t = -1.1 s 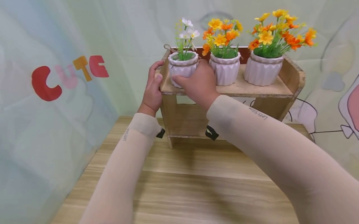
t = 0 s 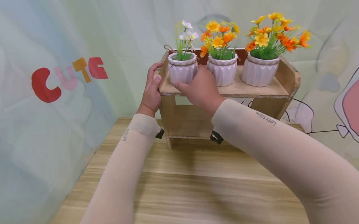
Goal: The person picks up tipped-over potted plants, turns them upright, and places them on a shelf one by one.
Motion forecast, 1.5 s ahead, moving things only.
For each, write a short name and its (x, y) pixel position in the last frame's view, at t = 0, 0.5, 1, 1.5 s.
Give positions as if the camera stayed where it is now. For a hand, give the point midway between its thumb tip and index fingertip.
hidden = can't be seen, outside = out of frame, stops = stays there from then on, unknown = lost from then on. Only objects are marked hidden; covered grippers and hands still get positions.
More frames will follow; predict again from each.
right hand: (178, 77) (190, 84) (203, 93) (223, 108)

